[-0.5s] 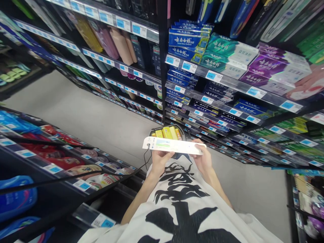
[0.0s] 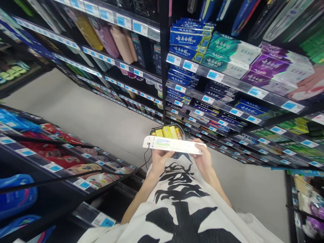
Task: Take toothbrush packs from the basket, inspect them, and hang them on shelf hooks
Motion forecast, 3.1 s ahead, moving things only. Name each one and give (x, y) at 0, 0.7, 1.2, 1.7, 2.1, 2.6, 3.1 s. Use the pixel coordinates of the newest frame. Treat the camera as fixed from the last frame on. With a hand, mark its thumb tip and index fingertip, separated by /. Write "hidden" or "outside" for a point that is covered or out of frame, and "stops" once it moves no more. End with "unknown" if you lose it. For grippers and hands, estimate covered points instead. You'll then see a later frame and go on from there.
right hand: (195, 145)/(193, 144) (195, 145)/(193, 144) (195, 145)/(194, 144) (195, 145)/(194, 144) (195, 144)/(193, 144) (195, 145)/(193, 144) (201, 141)/(193, 143)

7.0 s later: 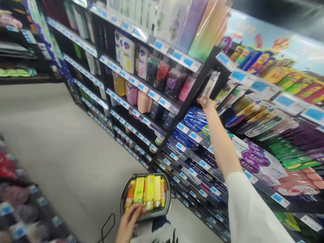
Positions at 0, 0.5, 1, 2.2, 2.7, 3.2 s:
white toothbrush pack: (210, 86) (201, 93) (201, 93) hidden hidden hidden
left hand: (142, 206)/(144, 208) (143, 200)/(145, 203) (150, 198)/(151, 201) (167, 220)/(166, 222) (175, 218)/(174, 222) (173, 219)/(172, 222)
right hand: (210, 98)/(206, 97) (204, 112)/(203, 112) unknown

